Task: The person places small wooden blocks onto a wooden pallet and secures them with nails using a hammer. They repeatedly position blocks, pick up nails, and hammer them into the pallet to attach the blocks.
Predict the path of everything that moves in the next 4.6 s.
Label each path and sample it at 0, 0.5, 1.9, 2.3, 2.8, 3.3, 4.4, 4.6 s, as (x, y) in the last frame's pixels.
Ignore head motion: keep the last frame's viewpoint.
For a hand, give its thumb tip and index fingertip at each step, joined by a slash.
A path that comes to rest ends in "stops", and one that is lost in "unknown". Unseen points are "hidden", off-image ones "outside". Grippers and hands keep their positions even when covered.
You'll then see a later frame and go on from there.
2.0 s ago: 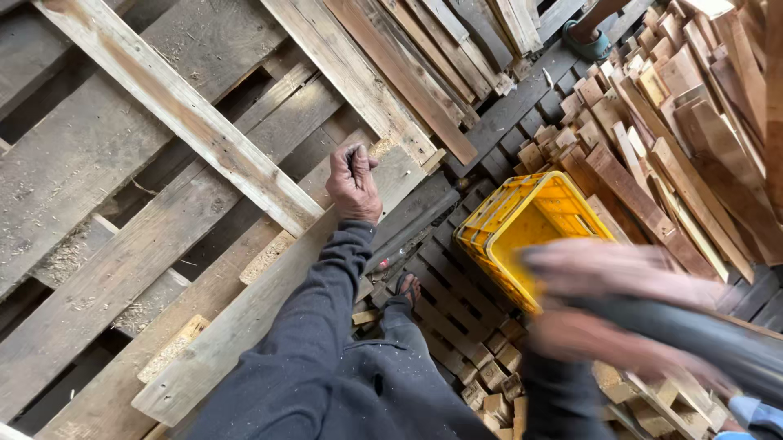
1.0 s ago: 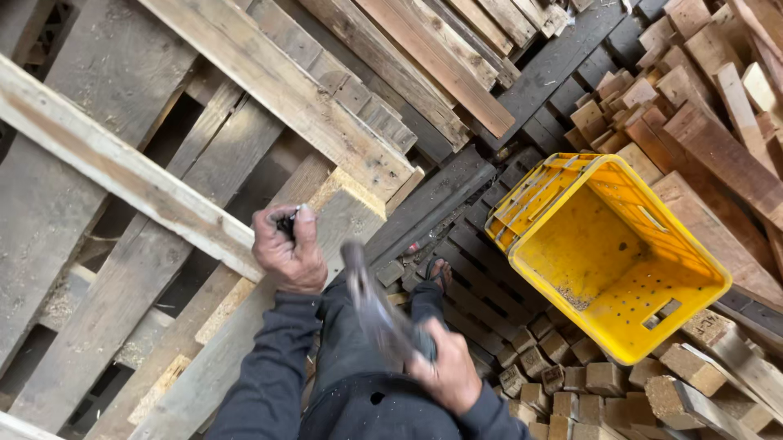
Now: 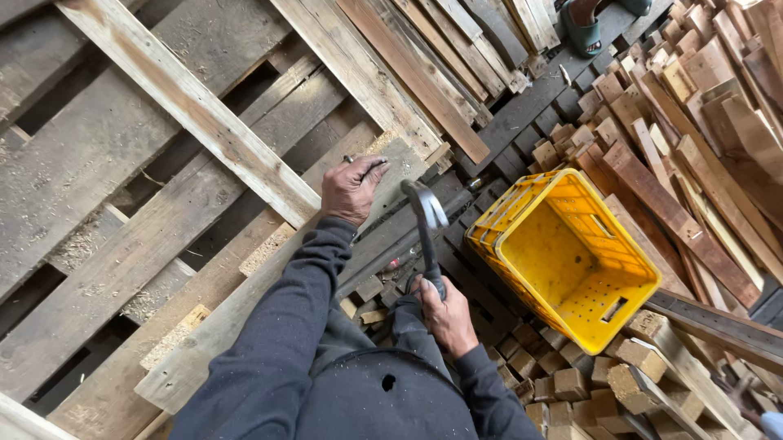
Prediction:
claw hammer: (427, 242) (426, 218) (478, 212) (456, 214) (420, 275) (386, 305) (397, 321) (391, 323)
grey wooden plank: (275, 275) (275, 275) (275, 275) (275, 275) (275, 275) (275, 275) (301, 248) (308, 236)
handful of nails: (373, 166) (376, 169) (329, 143) (312, 141) hidden hidden hidden hidden
left hand: (386, 168)/(382, 159) (390, 168)/(389, 159) (327, 137)/(330, 132) (316, 121)/(326, 136) (262, 192)/(255, 205) (263, 240)/(264, 240) (263, 324)/(212, 287) (292, 299)/(238, 256)
right hand: (424, 282)/(420, 289) (433, 264)/(436, 275) (461, 249)/(461, 260) (432, 263)/(430, 273) (418, 328)/(417, 338) (379, 350)/(378, 362) (396, 365)/(397, 370) (390, 370)/(394, 367)

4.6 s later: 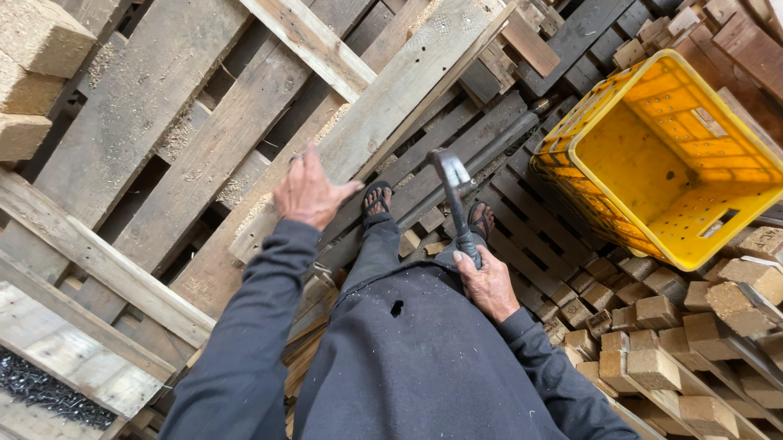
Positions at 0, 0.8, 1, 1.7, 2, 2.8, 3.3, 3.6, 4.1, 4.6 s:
claw hammer: (456, 211) (379, 208) (379, 209) (418, 229) (432, 161) (419, 158) (427, 149) (416, 145) (431, 89) (459, 47)
handful of nails: hidden hidden hidden hidden (343, 150) (340, 115) (352, 119) (359, 121) (313, 114) (308, 113)
left hand: (357, 185)/(306, 142) (372, 168)/(332, 132) (370, 166)/(335, 135) (328, 119)/(319, 120) (330, 137)/(334, 129) (356, 108)/(352, 110) (365, 112)/(358, 107) (368, 115)/(361, 107) (318, 106)/(315, 106) (311, 103)/(309, 100)
right hand: (457, 256)/(460, 257) (419, 232)/(427, 214) (417, 236)/(427, 216) (457, 259)/(460, 244) (442, 220)/(447, 217) (427, 207)/(433, 212) (439, 204)/(443, 216) (434, 194)/(437, 206) (442, 156)/(443, 174) (456, 139)/(451, 156)

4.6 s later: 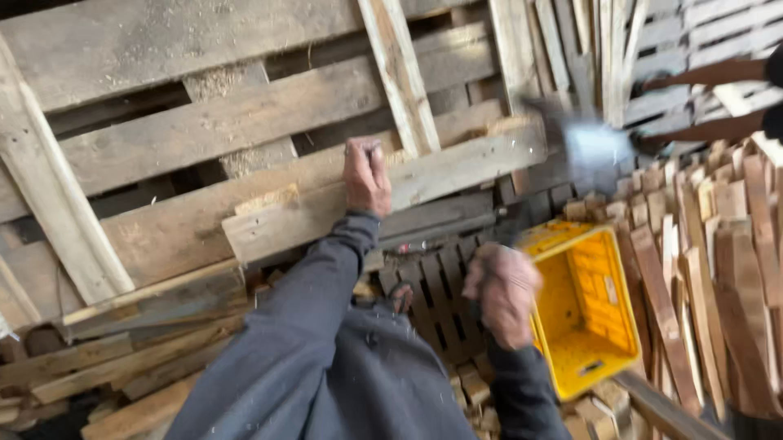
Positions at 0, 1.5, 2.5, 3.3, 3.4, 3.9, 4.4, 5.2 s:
claw hammer: (538, 196) (440, 234) (674, 354) (447, 224) (573, 180) (477, 224) (450, 233) (396, 108)
handful of nails: (368, 153) (372, 182) (344, 164) (346, 136) (345, 138) (339, 137) hidden hidden
left hand: (376, 147)/(374, 143) (375, 188)/(376, 180) (357, 158)/(360, 157) (347, 137)/(337, 126) (347, 134)/(340, 125) (334, 128)/(335, 123) (236, 211)/(234, 228) (247, 210)/(248, 220)
right hand: (505, 257)/(487, 263) (431, 276)/(423, 281) (529, 364)/(502, 315) (460, 270)/(458, 282) (522, 286)/(501, 272) (460, 287)/(451, 291) (439, 281)/(436, 293) (416, 160)/(420, 131)

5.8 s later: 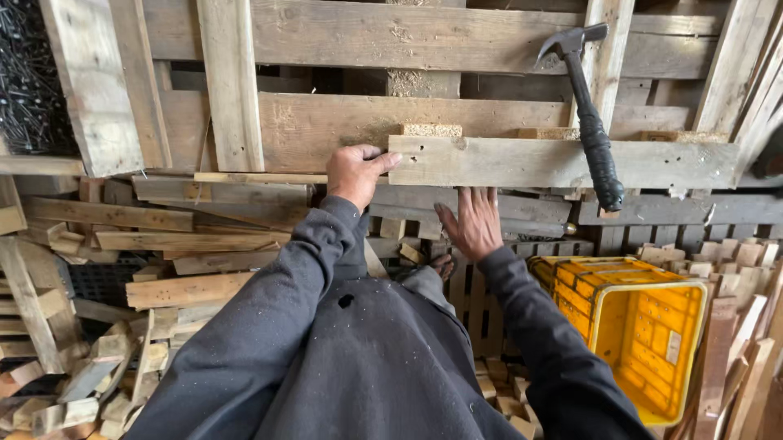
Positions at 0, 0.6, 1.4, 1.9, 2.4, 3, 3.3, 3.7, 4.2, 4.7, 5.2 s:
claw hammer: (587, 116) (587, 116) (587, 116) (587, 116) (594, 89) (475, 223) (477, 221) (477, 214) (482, 213) (480, 211) (488, 216)
chipboard block: (432, 130) (423, 128) (413, 128) (420, 128) stops
handful of nails: hidden hidden hidden (360, 179) (402, 186) (419, 140) (425, 148) (425, 149) hidden hidden hidden
left hand: (399, 157)/(389, 159) (398, 152)/(383, 145) (394, 152)/(378, 139) (352, 165)/(361, 165) (397, 161)/(404, 161) (436, 142)/(432, 137) (440, 149)/(436, 144) (443, 150)/(442, 144) (392, 87)/(392, 75) (384, 77)/(384, 77) (377, 80)/(374, 83)
right hand: (439, 201)/(461, 171) (413, 177)/(440, 126) (401, 175)/(429, 119) (532, 215)/(539, 194) (594, 155)/(610, 152) (463, 272)/(464, 281) (469, 269)/(468, 279) (475, 264)/(472, 273) (486, 255)/(486, 265) (492, 251)/(489, 256) (492, 246)/(492, 255)

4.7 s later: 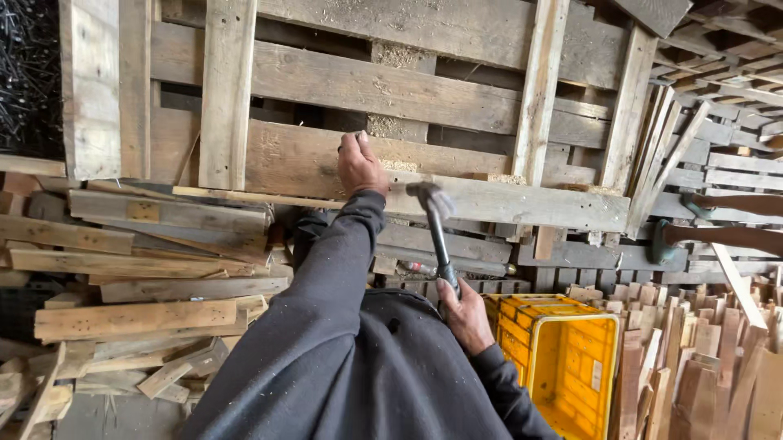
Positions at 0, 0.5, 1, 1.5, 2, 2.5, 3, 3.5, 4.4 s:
claw hammer: (438, 241) (444, 246) (434, 235) (431, 244) (431, 249) (431, 246) (441, 234) (449, 229) (419, 270)
left hand: (363, 125)/(362, 125) (358, 127)/(354, 129) (346, 166)/(349, 168) (361, 185)/(363, 188) (388, 193)/(389, 184) (389, 197)/(390, 184) (375, 219)/(369, 144) (372, 214)/(369, 140) (368, 220)/(370, 154)
right hand: (447, 275)/(444, 281) (446, 272)/(446, 281) (433, 274)/(435, 277) (421, 283)/(424, 284) (425, 287)/(423, 294) (432, 295)/(431, 299) (438, 282)/(433, 289) (454, 280)/(447, 291) (421, 302)/(429, 305)

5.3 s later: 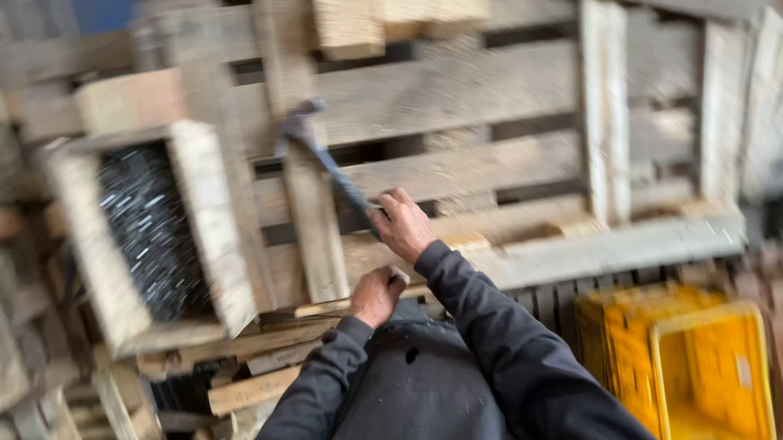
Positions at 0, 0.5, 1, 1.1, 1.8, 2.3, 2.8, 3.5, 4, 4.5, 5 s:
claw hammer: (336, 175) (351, 185) stops
grey wooden plank: (575, 257) (573, 274) (607, 353) (615, 404) outside hidden hidden hidden hidden hidden hidden
chipboard block: (577, 226) (556, 245) (552, 307) (585, 354) outside hidden hidden hidden hidden hidden hidden
chipboard block: (465, 242) hidden hidden hidden outside hidden hidden hidden hidden hidden hidden
three chipboard blocks: (398, 22) (398, 22) (398, 22) (398, 22) (398, 22) (398, 22) (398, 22) (414, 25) (472, 104) (509, 243) (512, 245)
left hand: (409, 273)/(407, 273) (529, 270)/(500, 253) (514, 335)/(507, 321) (548, 374)/(538, 358) outside (610, 382)/(611, 386) (481, 217)/(484, 215) (367, 24)/(333, 62) (421, 124)/(401, 119) (477, 267)/(434, 247) (521, 280)/(506, 214)
right hand: (376, 212)/(382, 199) (562, 292)/(548, 286) (519, 365)/(498, 341) (548, 394)/(529, 367) outside (599, 389)/(593, 377) (553, 230)/(539, 224) outside/(481, 7) (537, 107)/(536, 102) (561, 252)/(586, 225) (563, 257)/(567, 213)

